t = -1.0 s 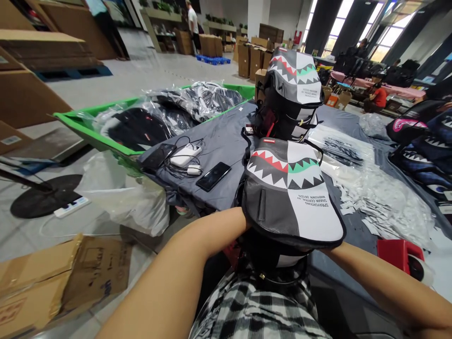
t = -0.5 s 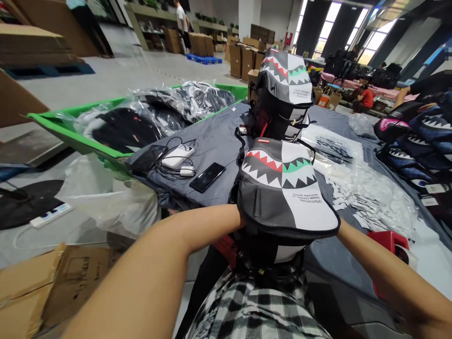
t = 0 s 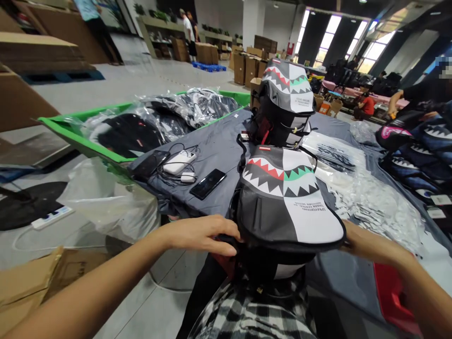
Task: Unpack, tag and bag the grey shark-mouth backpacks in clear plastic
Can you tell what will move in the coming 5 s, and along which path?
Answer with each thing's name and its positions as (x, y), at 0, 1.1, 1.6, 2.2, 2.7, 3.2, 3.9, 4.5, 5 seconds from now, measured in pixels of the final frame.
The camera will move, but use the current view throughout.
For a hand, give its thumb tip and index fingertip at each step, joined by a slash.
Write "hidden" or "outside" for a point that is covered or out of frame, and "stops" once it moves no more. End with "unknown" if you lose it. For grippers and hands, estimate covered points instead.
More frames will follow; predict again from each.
grey and white shark-mouth backpack: (285, 200) (289, 195) (291, 205) (292, 210) (290, 209) (293, 207) (294, 198) (286, 194) (280, 193)
left hand: (236, 241)/(241, 239) (245, 197)/(248, 189) (250, 196)/(252, 198) (275, 240)/(278, 231) (291, 272)/(290, 269) (261, 227)/(260, 217) (256, 226)/(254, 231) (281, 262)/(271, 263) (277, 271)/(273, 267)
right hand: (332, 238)/(324, 230) (241, 196)/(240, 198) (240, 213)/(241, 212) (337, 277)/(333, 281) (335, 215)/(333, 219) (312, 263)/(304, 255) (291, 241)/(294, 239) (295, 262)/(286, 263) (297, 259)/(307, 242)

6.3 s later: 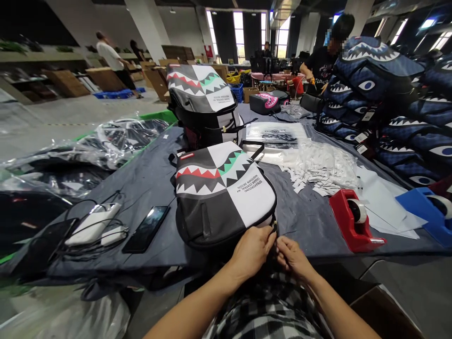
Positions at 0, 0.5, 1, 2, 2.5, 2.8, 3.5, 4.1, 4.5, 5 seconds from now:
grey and white shark-mouth backpack: (225, 193) (230, 197) (222, 197) hidden hidden hidden (216, 203) stops
white tissue paper sheet: hidden hidden hidden (382, 205) (386, 206) (403, 212) (284, 290) (227, 303) (222, 288) (232, 284)
left hand: (274, 232)/(272, 247) (263, 271)/(262, 267) (226, 273)/(219, 287) unknown
right hand: (273, 242)/(276, 255) (256, 286)/(250, 292) (250, 267)/(256, 284) (397, 218)/(398, 219) (407, 221)/(407, 226) outside/(451, 232) (286, 289)/(288, 276) (240, 289)/(246, 280) (239, 276)/(248, 277) (241, 279)/(250, 278)

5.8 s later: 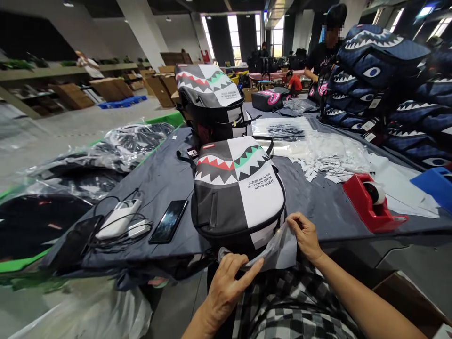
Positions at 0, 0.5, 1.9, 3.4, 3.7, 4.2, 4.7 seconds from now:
white tissue paper sheet: (267, 254) (267, 256) (253, 260) (262, 251) (250, 249) (246, 253) (243, 252)
left hand: (245, 267)/(260, 263) (248, 264)/(258, 257) (237, 267)/(237, 268) (238, 267)/(249, 257) (224, 258)/(233, 253) (220, 256)/(224, 251) (221, 253)/(225, 248)
right hand: (289, 219)/(288, 225) (283, 219)/(288, 223) (275, 248)/(277, 246) (282, 232)/(280, 241) (277, 240)/(269, 246) (266, 247)/(258, 243) (258, 237)/(260, 242)

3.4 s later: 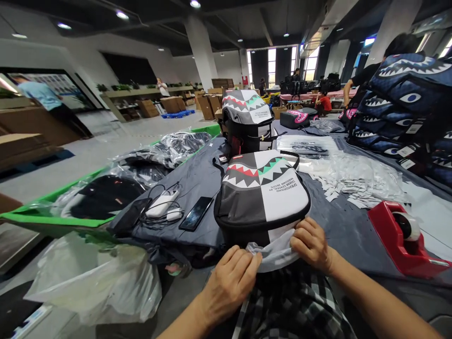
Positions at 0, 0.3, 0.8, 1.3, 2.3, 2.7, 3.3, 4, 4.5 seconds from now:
grey and white shark-mouth backpack: (261, 195) (258, 192) (253, 197) stops
white tissue paper sheet: (273, 254) (262, 250) (257, 254) (254, 255) (257, 257) (254, 257) (254, 256) (254, 263) (267, 253)
left hand: (250, 262)/(261, 256) (240, 250)/(247, 248) (235, 251)/(239, 247) (235, 249)/(239, 246) (242, 261)/(235, 267) (235, 255)/(233, 260) (230, 254)/(227, 261) (238, 278)/(237, 270) (269, 246)/(268, 252)
right hand: (294, 239)/(291, 248) (288, 247)/(280, 252) (277, 254)/(270, 247) (270, 243)/(271, 248) (268, 244)/(270, 245) (278, 243)/(280, 245) (281, 236)/(279, 241) (287, 255)/(285, 259) (282, 247)/(281, 245)

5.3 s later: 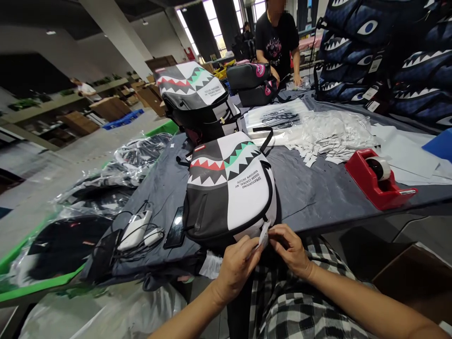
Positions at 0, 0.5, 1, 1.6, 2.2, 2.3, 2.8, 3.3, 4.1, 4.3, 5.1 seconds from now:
grey and white shark-mouth backpack: (230, 188) (230, 188) (229, 190) (227, 190) (225, 190) (223, 191) (220, 193) (218, 195) (230, 188) stops
white tissue paper sheet: (260, 242) (264, 243) (255, 250) (255, 250) (239, 258) (231, 261) (228, 256) (234, 255) (267, 243) (277, 238) (283, 237)
left hand: (259, 244)/(263, 245) (265, 260)/(273, 251) (264, 270)/(267, 259) (254, 256)/(243, 273) (231, 259)/(227, 257) (214, 257)/(212, 253) (202, 251)/(213, 256) (208, 253)/(214, 252) (276, 221)/(276, 248) (277, 236)/(274, 252) (275, 249)/(273, 262)
right hand: (272, 239)/(269, 234) (274, 235)/(266, 232) (269, 224)/(275, 228) (268, 224)/(273, 226) (252, 254)/(247, 248) (253, 252)/(250, 247) (253, 255)/(246, 247) (250, 253)/(236, 248) (277, 236)/(264, 236) (291, 238)/(282, 226) (281, 218)/(286, 218)

